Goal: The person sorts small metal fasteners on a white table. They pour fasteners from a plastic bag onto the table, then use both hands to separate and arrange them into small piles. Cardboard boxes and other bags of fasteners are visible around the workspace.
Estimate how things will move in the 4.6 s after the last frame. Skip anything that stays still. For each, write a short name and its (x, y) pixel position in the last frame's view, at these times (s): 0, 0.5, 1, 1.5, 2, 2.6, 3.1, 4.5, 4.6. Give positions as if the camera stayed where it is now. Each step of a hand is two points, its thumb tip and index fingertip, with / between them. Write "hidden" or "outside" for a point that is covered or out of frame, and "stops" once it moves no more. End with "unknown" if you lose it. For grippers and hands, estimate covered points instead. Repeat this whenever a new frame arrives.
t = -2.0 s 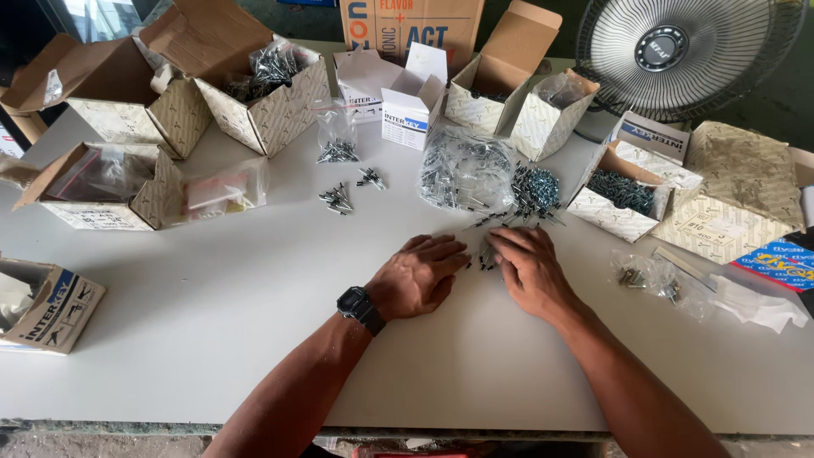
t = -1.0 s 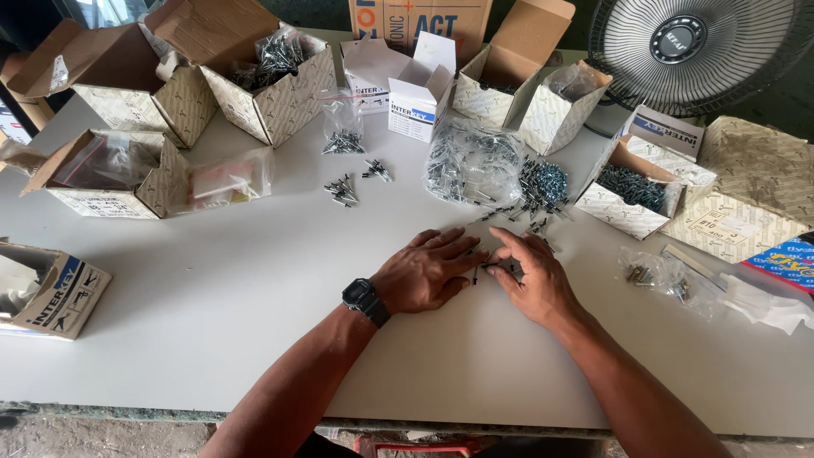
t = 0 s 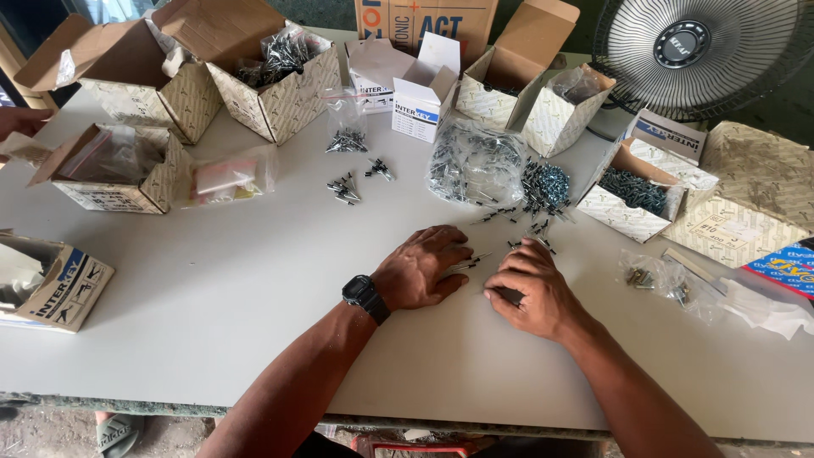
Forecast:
left hand: (464, 279)/(470, 256) (457, 269)/(462, 254) (453, 269)/(452, 267) (457, 273)/(454, 270) (443, 281)/(446, 281) (457, 287)/(460, 279) (460, 279)/(464, 264) (457, 291)/(459, 267) (459, 289)/(460, 265)
right hand: (490, 290)/(492, 290) (487, 269)/(480, 257) (491, 270)/(488, 241) (484, 269)/(484, 233) (482, 272)/(484, 234) (480, 274)/(481, 235) (477, 286)/(480, 235) stops

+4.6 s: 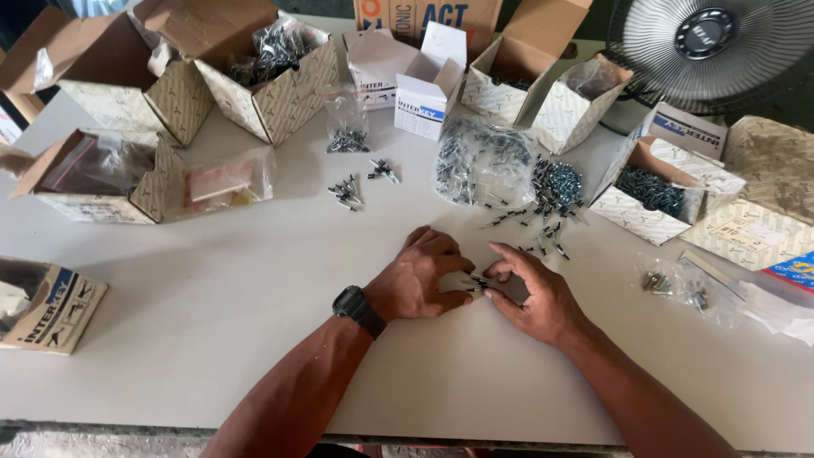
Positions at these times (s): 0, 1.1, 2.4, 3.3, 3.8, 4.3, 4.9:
right hand: (492, 291)/(493, 247) (562, 258)/(545, 242) (542, 260)/(532, 226) (538, 273)/(532, 238) (531, 292)/(520, 249) (513, 303)/(500, 263) (515, 300)/(502, 254)

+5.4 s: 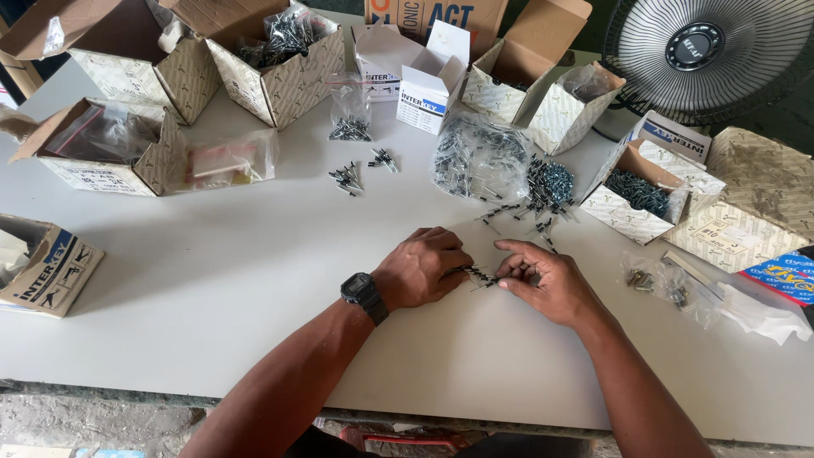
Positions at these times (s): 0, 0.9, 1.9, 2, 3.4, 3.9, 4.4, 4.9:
bunch of black-and-silver rivets: (480, 276) (476, 274) (476, 277) (474, 274) (365, 225) (326, 196) stops
left hand: (465, 276)/(464, 267) (471, 290)/(476, 270) (475, 301)/(453, 283) (470, 297)/(458, 278) (360, 229)/(357, 223) (312, 198)/(321, 194) (306, 196)/(321, 188) (311, 208)/(324, 186)
right hand: (505, 285)/(499, 244) (490, 291)/(487, 258) (489, 296)/(480, 261) (483, 291)/(478, 257) (364, 235)/(363, 222) (326, 201)/(321, 188) (351, 198)/(341, 188) (339, 212)/(338, 197)

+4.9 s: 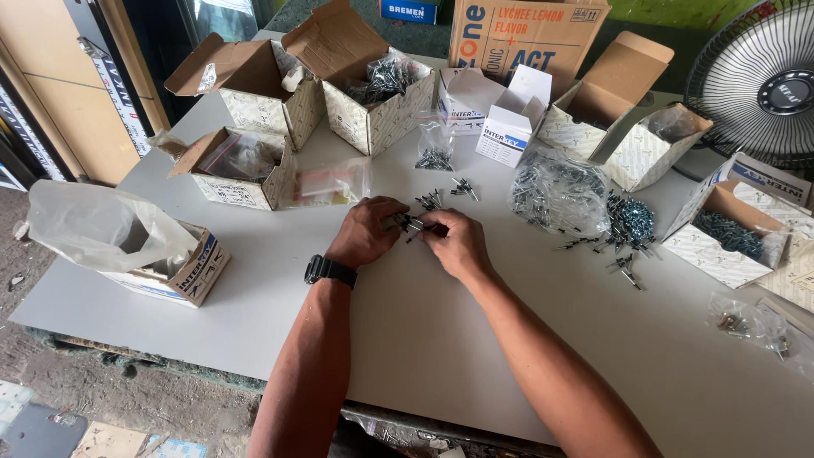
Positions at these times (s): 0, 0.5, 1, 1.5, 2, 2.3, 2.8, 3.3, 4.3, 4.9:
small bunch of black-and-silver rivets: hidden hidden hidden hidden hidden hidden (575, 271) (570, 274) (561, 280) (560, 279)
left hand: (397, 229)/(409, 210) (394, 229)/(411, 207) (410, 225)/(407, 203) (509, 294)/(519, 282) (574, 276)/(598, 247) (576, 280)/(595, 253) (541, 293)/(570, 269) (543, 298)/(566, 275) (543, 294)/(553, 265) (540, 295)/(550, 266)
right hand: (421, 234)/(421, 221) (414, 227)/(418, 217) (431, 236)/(432, 226) (570, 300)/(574, 277) (576, 279)/(603, 246) (580, 281)/(594, 248) (560, 286)/(589, 245) (555, 323)/(565, 271) (603, 299)/(603, 291) (570, 299)/(576, 289)

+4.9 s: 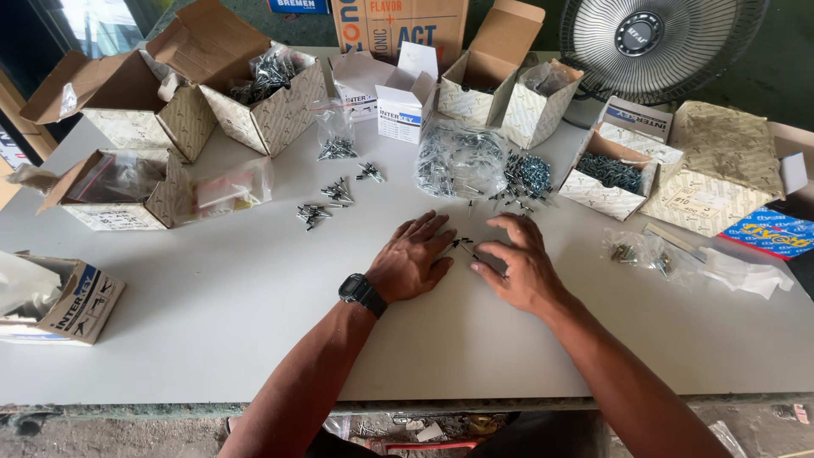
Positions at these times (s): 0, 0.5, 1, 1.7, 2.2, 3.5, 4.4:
small bunch of black-and-silver rivets: (464, 244) (462, 249) (459, 255) (457, 259) (456, 263) (444, 242) (447, 246)
left hand: (448, 263)/(455, 234) (449, 261)/(460, 242) (448, 256)/(445, 255) (449, 260)/(451, 261) (453, 268)/(450, 259) (433, 244)/(427, 245) (436, 247)/(432, 247)
right hand: (478, 261)/(481, 250) (471, 252)/(469, 241) (479, 256)/(478, 251) (469, 261)/(468, 256) (540, 237)/(536, 228) (519, 259)/(514, 252) (475, 276)/(470, 271)

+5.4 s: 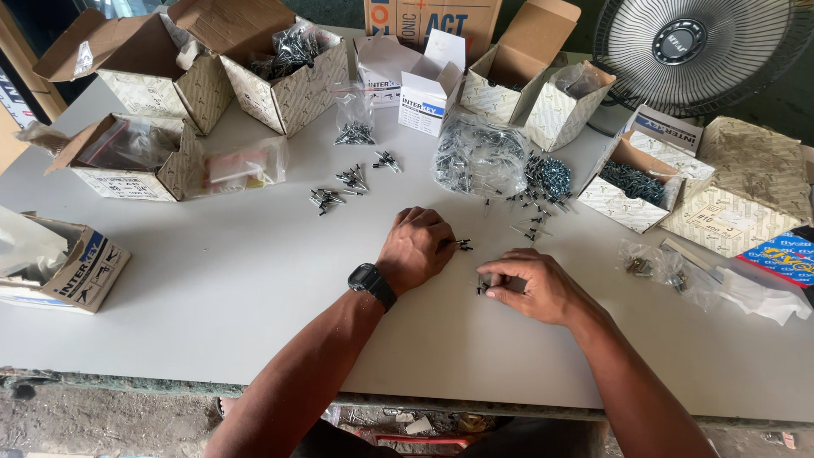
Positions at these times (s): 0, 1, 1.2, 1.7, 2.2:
right hand: (490, 291)/(480, 276) (467, 262)/(462, 258) (467, 273)/(463, 268) (469, 276)/(465, 270) (470, 261)/(462, 259)

